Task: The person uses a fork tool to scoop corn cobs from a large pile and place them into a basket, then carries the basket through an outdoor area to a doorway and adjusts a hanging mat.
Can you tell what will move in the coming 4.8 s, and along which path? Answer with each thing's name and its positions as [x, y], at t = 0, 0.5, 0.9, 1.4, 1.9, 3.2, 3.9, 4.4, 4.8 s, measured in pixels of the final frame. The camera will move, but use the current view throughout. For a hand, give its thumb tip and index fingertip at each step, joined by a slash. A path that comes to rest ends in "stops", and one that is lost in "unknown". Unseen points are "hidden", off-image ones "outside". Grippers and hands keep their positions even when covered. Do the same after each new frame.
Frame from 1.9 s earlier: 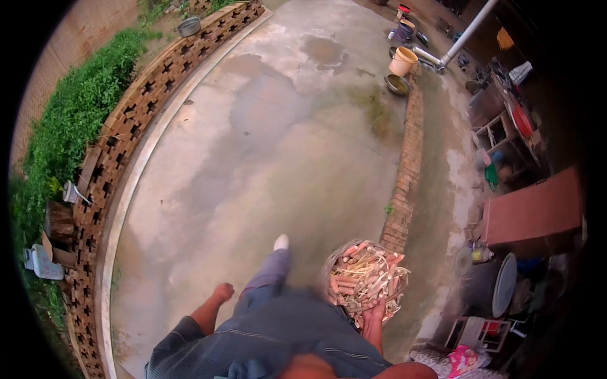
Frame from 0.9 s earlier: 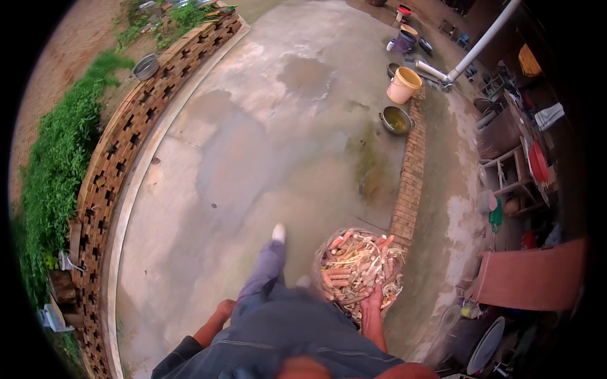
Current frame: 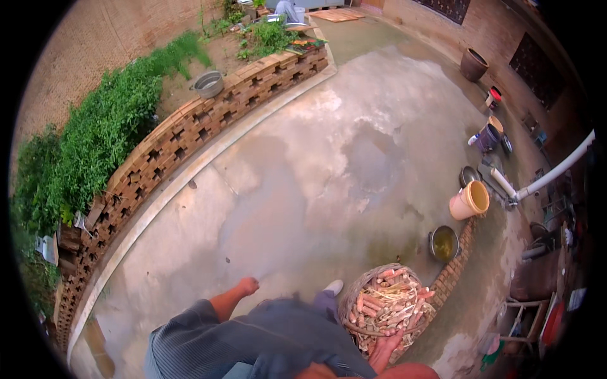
wicker basket of corn cobs: [387, 308] [409, 257] [443, 208] [452, 161] [457, 143] [467, 109] [471, 96] [477, 92] [487, 90]
left hand: [259, 286]/[257, 285] [293, 258]/[290, 259] [323, 191]/[322, 194] [354, 155]/[352, 157] [383, 148]/[378, 150] [418, 99]/[416, 101] [427, 83]/[425, 85] [435, 83]/[434, 84] [444, 76]/[444, 77]
right hand: [403, 329]/[396, 329] [426, 271]/[421, 271] [459, 226]/[454, 226] [466, 173]/[463, 174] [469, 150]/[467, 152] [477, 114]/[476, 114] [479, 100]/[477, 101] [483, 95]/[481, 94] [492, 93]/[490, 92]

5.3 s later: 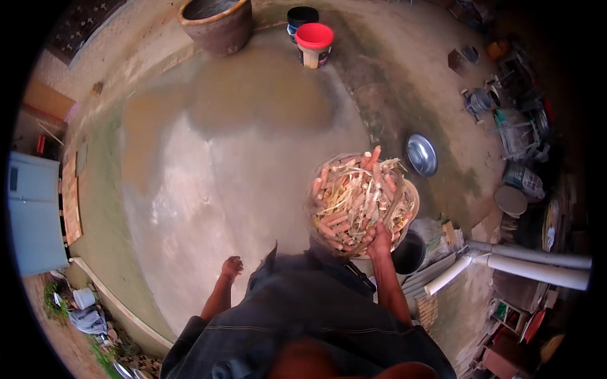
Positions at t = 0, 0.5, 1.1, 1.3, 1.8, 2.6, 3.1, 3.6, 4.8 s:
wicker basket of corn cobs: [360, 204] [376, 160] [411, 109] [416, 102] [427, 78] [448, 46] [451, 46] [456, 42] [456, 23]
left hand: [238, 259]/[240, 257] [257, 221]/[258, 218] [282, 120]/[282, 120] [294, 121]/[294, 122] [322, 89]/[324, 91] [355, 44]/[354, 46] [385, 40]/[382, 42] [396, 31]/[395, 34] [416, 16]/[415, 18]
right hand: [381, 220]/[376, 227] [398, 175]/[394, 180] [424, 123]/[421, 125] [428, 114]/[424, 116] [439, 88]/[437, 89] [457, 55]/[457, 56] [458, 51]/[458, 52] [466, 48]/[464, 48] [465, 28]/[465, 28]

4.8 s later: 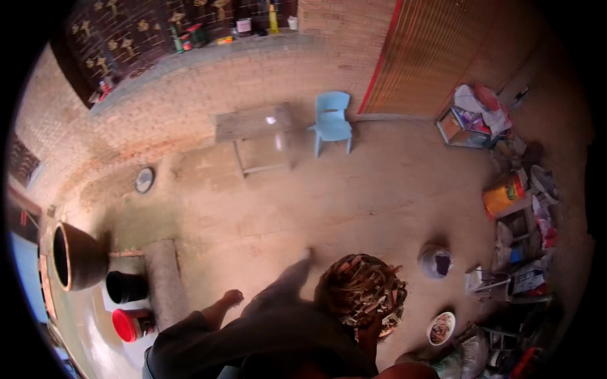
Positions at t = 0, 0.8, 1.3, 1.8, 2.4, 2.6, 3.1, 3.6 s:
wicker basket of corn cobs: [361, 294] [418, 193] [411, 154] [407, 127] [402, 128] [398, 128] [397, 126] [399, 105]
red-edged bamboo door mat: [422, 57] [422, 57] [422, 57] [420, 46] [423, 52] [430, 50] [438, 76] [454, 92]
left hand: [243, 299]/[242, 301] [326, 148]/[324, 147] [370, 69]/[368, 67] [390, 43]/[388, 39] [398, 48]/[398, 47] [408, 58]/[409, 54] [438, 74]/[439, 63] [456, 83]/[458, 75]
right hand: [380, 312]/[373, 319] [433, 207]/[429, 212] [425, 165]/[426, 168] [418, 139]/[418, 141] [408, 136]/[408, 138] [404, 135]/[404, 138] [395, 129]/[395, 134] [399, 111]/[397, 114]

